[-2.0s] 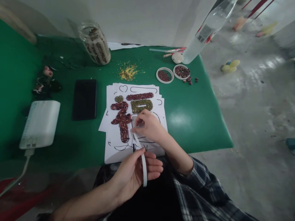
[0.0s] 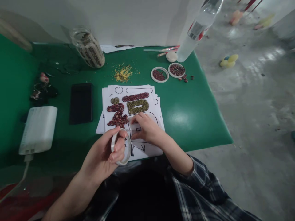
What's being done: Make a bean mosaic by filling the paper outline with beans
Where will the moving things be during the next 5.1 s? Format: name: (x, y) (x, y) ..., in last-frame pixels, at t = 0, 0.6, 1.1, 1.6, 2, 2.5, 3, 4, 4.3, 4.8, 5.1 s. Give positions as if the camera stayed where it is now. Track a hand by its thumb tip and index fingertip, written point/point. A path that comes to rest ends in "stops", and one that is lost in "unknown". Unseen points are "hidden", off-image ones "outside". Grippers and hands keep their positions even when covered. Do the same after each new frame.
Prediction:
white tape roll: (121, 147) (120, 143) (119, 141) (118, 138) (99, 137) (78, 157) (80, 173) (88, 168) (96, 162) (86, 146) (80, 136)
paper sheet with bean mosaic character: (130, 117) (130, 117) (130, 117) (130, 117) (130, 117) (133, 117) (132, 121) (137, 118) (136, 128) (134, 130) (133, 123)
left hand: (120, 131)/(125, 135) (119, 127)/(124, 132) (117, 125)/(123, 129) (115, 122)/(121, 124) (91, 122)/(85, 141) (77, 151)/(92, 172) (86, 168)/(105, 176) (104, 174)/(112, 177) (112, 167)/(117, 169) unknown
right hand: (132, 138)/(132, 125) (132, 138)/(131, 123) (132, 137)/(130, 122) (132, 137)/(130, 122) (132, 138)/(131, 122) (155, 118)/(155, 114) (158, 125)/(159, 118) (160, 96)/(158, 97) (171, 123)/(169, 122) (149, 117)/(157, 122) (151, 113)/(158, 119)

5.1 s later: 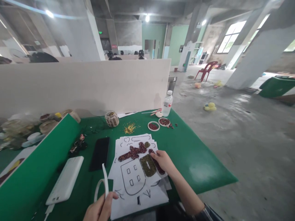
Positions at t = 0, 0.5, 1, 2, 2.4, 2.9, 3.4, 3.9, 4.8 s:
white tape roll: (108, 168) (104, 159) (111, 144) (118, 153) (111, 158) (105, 164) stops
paper sheet with bean mosaic character: (139, 166) (141, 162) (141, 162) (139, 159) stops
right hand: (151, 154)/(157, 158) (148, 148)/(150, 141) (128, 161)/(132, 145) (141, 147)/(141, 147) (138, 151)/(137, 152) (136, 153)/(135, 155) stops

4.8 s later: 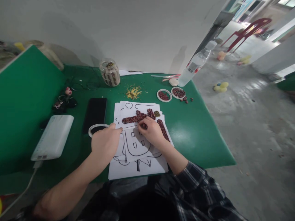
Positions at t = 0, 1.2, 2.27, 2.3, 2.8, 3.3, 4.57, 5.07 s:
white tape roll: (100, 131) (100, 132) (100, 131) (100, 131) (101, 131) (101, 130) (114, 132) (122, 131)
left hand: (112, 132)/(120, 131) (113, 133)/(119, 131) (114, 133)/(120, 126) (114, 133)/(120, 127) (113, 134)/(121, 126) (114, 133)/(120, 128) (126, 137)/(129, 134) (129, 148)/(132, 148)
right hand: (141, 126)/(139, 127) (141, 126)/(140, 127) (143, 123)/(140, 119) (143, 123)/(141, 119) (142, 125)/(139, 122) (136, 126)/(135, 126) (129, 130)/(129, 129) (129, 132)/(128, 131)

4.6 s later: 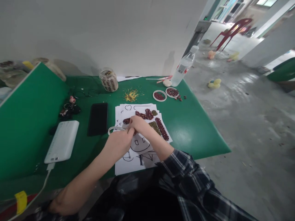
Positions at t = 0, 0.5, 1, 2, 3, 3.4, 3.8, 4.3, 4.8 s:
white tape roll: (117, 131) (124, 130) (129, 152) (124, 123) (123, 125) (120, 124) (116, 126) stops
left hand: (128, 135)/(130, 132) (131, 145)/(134, 145) (141, 161)/(140, 166) (128, 133)/(130, 129) (128, 132)/(129, 128) (128, 132)/(129, 128) (126, 130)/(127, 127) (127, 131)/(126, 132) (124, 130)/(126, 126)
right hand: (131, 130)/(130, 128) (130, 131)/(129, 131) (130, 128)/(129, 126) (140, 121)/(137, 120) (139, 125)/(138, 122) (140, 123)/(137, 121) (141, 121)/(140, 119) (142, 124)/(140, 124) (143, 124)/(141, 116)

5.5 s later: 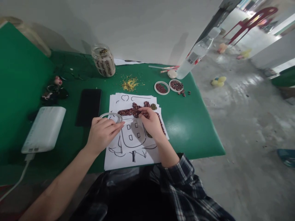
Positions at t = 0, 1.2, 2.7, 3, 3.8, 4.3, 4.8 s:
right hand: (142, 115)/(139, 110) (142, 118)/(138, 114) (143, 118)/(138, 116) (141, 117)/(139, 116) (137, 118)/(139, 116) (136, 118)/(138, 114) (127, 120)/(130, 121)

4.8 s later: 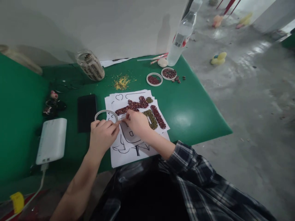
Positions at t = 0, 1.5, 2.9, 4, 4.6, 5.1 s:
white tape roll: (106, 118) (107, 123) (98, 140) (98, 129) (109, 115) (105, 113)
left hand: (117, 126)/(122, 121) (117, 128)/(118, 130) (108, 144)/(112, 142) (110, 136)/(111, 134) (120, 119)/(120, 117) (115, 119)/(116, 116)
right hand: (125, 118)/(128, 118) (124, 120)/(123, 118) (118, 124)/(121, 124) (111, 129)/(112, 126) (128, 115)/(127, 117) (133, 113)/(131, 115)

